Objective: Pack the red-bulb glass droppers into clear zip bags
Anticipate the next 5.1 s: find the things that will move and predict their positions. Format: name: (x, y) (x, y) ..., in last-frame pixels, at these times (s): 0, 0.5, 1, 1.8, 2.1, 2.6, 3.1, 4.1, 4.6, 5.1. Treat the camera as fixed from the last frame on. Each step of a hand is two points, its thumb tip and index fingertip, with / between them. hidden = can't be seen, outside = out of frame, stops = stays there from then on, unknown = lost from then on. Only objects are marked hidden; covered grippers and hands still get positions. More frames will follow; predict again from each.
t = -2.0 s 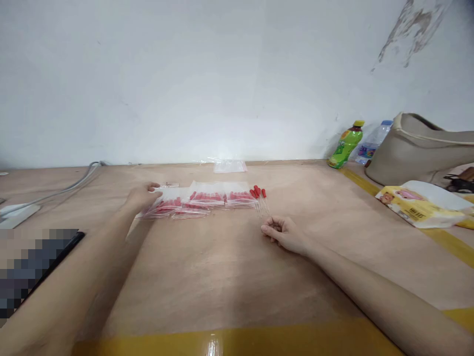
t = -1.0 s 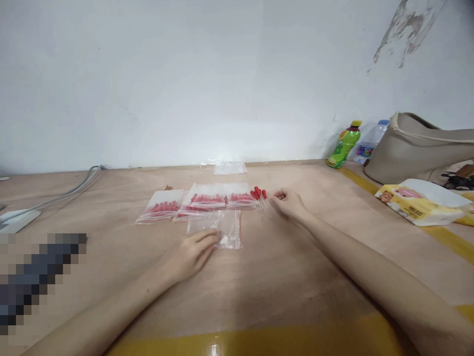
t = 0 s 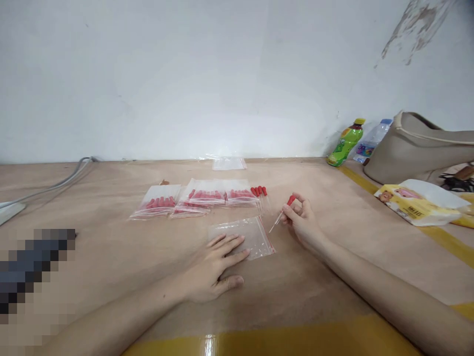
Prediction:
red-bulb glass dropper: (281, 214) (262, 234) (260, 243) (250, 255) stops
red-bulb glass dropper: (262, 199) (262, 199) (262, 199) (262, 199) (262, 199) (263, 199) (285, 212) (256, 244) (251, 249) (248, 249)
left hand: (241, 282)/(252, 252) (241, 281)/(253, 248) (240, 275)/(251, 244) (232, 263)/(243, 247) (232, 262)/(244, 249) (231, 263)/(244, 249) (232, 263)/(244, 249) (232, 262)/(243, 240) stops
right hand: (284, 204)/(293, 195) (276, 226)/(274, 223) (271, 244)/(270, 237) (269, 241)/(271, 243) (270, 226)/(265, 222) (264, 198)/(268, 192) (282, 210)/(282, 194) (268, 241)/(271, 240) (268, 249)/(267, 246) (262, 240)/(259, 241)

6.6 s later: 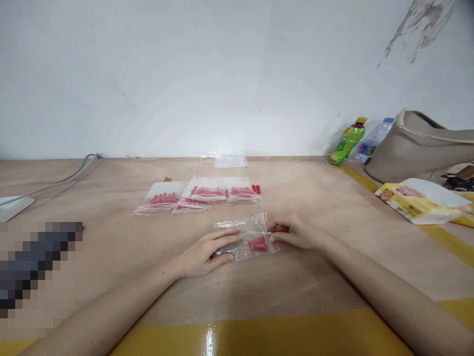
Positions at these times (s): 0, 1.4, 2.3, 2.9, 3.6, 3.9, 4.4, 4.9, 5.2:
red-bulb glass dropper: (273, 230) (250, 238) stops
red-bulb glass dropper: (260, 198) (260, 198) (260, 198) (261, 195) (277, 199) (287, 212) (289, 210) (277, 219) (272, 220)
right hand: (270, 238)/(269, 236) (263, 234)/(263, 233) (270, 213)/(272, 208) (257, 191)/(262, 193) (274, 189)/(275, 189) (291, 198)/(297, 197) (296, 199)/(304, 197) (284, 208)/(294, 208) (283, 210)/(289, 210)

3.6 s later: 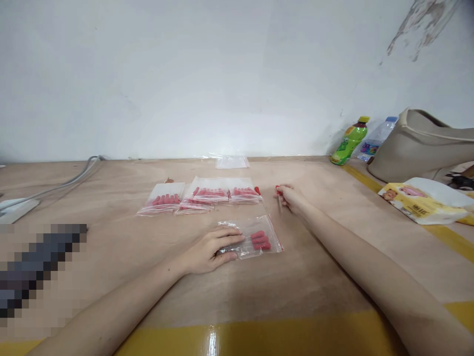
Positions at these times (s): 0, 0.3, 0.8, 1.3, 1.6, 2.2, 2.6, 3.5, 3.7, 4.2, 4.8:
red-bulb glass dropper: (279, 200) (290, 213) (292, 210) (280, 219) (275, 221) (257, 234) (249, 237) stops
red-bulb glass dropper: (261, 198) (261, 198) (261, 198) (261, 198) (261, 198) (261, 198) (261, 198) (274, 196) (289, 198) (281, 215) (268, 228)
right hand: (277, 189)/(278, 190) (294, 199)/(299, 197) (299, 199)/(307, 198) (287, 209)/(297, 208) (286, 211)/(292, 211) (269, 229)/(267, 228) (270, 231)/(269, 232) (273, 199)/(270, 186) (286, 198)/(294, 180) (286, 210)/(297, 207) (278, 229)/(281, 224)

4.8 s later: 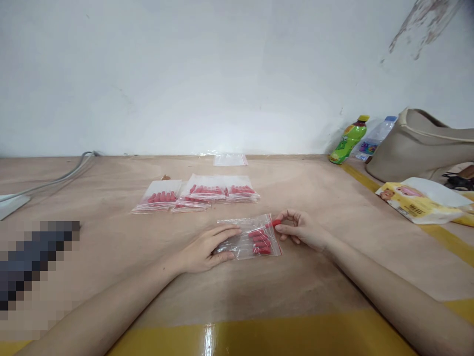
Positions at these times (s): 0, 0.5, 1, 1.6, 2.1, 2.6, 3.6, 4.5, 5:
clear zip bag: (247, 237) (248, 237) (248, 237) (267, 227) (270, 182) (253, 188) (241, 191) (247, 190) (246, 189)
red-bulb glass dropper: (253, 251) (253, 251) (253, 251) (273, 241) hidden hidden hidden hidden hidden
red-bulb glass dropper: (253, 245) (253, 245) (253, 245) (271, 235) hidden hidden hidden hidden hidden
red-bulb glass dropper: (250, 240) (250, 240) (250, 240) (268, 230) hidden hidden hidden hidden hidden
red-bulb glass dropper: (245, 236) (245, 236) (245, 236) (262, 226) hidden hidden hidden hidden hidden
red-bulb glass dropper: (265, 226) (254, 229) (246, 230) (261, 220) hidden hidden hidden hidden hidden
zip bag of red droppers: (240, 187) (240, 187) (240, 187) (240, 187) (240, 187) (229, 187) (209, 188) stops
stack of filled zip bags: (204, 191) (204, 191) (204, 191) (204, 191) (204, 191) (201, 190) (173, 191) stops
stack of filled zip bags: (159, 196) (159, 196) (159, 196) (159, 196) (159, 196) (159, 196) (134, 194) stops
left hand: (234, 255)/(243, 232) (233, 254)/(244, 231) (234, 255)/(245, 232) (230, 248)/(240, 225) (229, 224)/(233, 206) (242, 203)/(240, 183) (214, 204)/(208, 187) (237, 201)/(237, 205) (248, 200)/(250, 201)
right hand: (275, 227)/(279, 222) (267, 222)/(267, 224) (265, 224)/(262, 228) (280, 214)/(276, 215) (279, 184)/(278, 183) (270, 189)/(279, 202) (239, 206)/(241, 188) (264, 201)/(262, 205) (261, 203)/(260, 206)

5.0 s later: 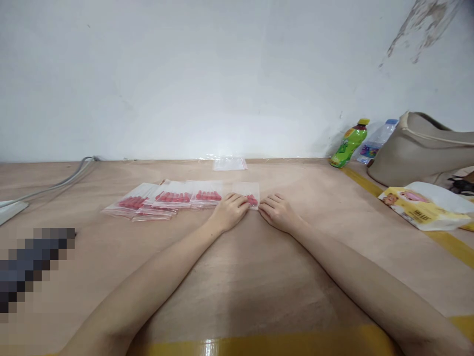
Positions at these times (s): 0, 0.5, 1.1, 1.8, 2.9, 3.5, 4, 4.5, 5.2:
clear zip bag: (245, 195) (246, 193) (260, 195) (283, 190) (292, 192) stops
zip bag of red droppers: (207, 193) (207, 193) (207, 193) (210, 192) (252, 193) (253, 195) stops
left hand: (248, 205)/(249, 207) (255, 206)/(254, 210) (227, 203)/(227, 206) (219, 203)/(222, 196) (262, 208)/(265, 199) (253, 212)/(255, 207) (264, 205)/(262, 209) (248, 207)/(245, 210) (247, 212)/(242, 208)
right hand: (260, 208)/(260, 211) (261, 208)/(259, 211) (282, 202)/(282, 205) (277, 207)/(275, 196) (272, 205)/(269, 196) (270, 204)/(269, 207) (270, 205)/(268, 208) (273, 205)/(272, 209) (271, 206)/(265, 206)

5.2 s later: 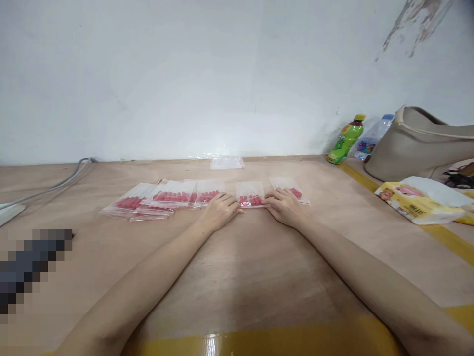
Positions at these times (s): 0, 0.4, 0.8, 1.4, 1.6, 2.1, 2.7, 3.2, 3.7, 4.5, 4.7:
zip bag of red droppers: (250, 195) (273, 186) (278, 188) (281, 188) (281, 188) (281, 188) (281, 188) (281, 188) (281, 188) hidden hidden
zip bag of red droppers: (210, 192) (210, 193) (234, 193) (237, 192) (237, 193) (237, 193) (237, 193) (238, 194) (238, 194) (271, 191) (278, 192)
left hand: (244, 210)/(240, 206) (228, 209)/(224, 196) (246, 208)/(247, 198) (238, 210)/(243, 201) (238, 209)/(244, 201) (242, 208)/(247, 201) (250, 204)/(249, 207) (228, 205)/(228, 208) (227, 203)/(225, 208) (234, 216)/(230, 190) (235, 216)/(230, 193)
right hand: (268, 203)/(262, 204) (291, 192)/(286, 193) (284, 201)/(277, 196) (261, 204)/(251, 202) (257, 202)/(255, 205) (255, 200)/(256, 203) (255, 201)/(254, 205) (258, 200)/(257, 204) (254, 204)/(253, 201) (291, 200)/(287, 202) (298, 203)/(295, 202)

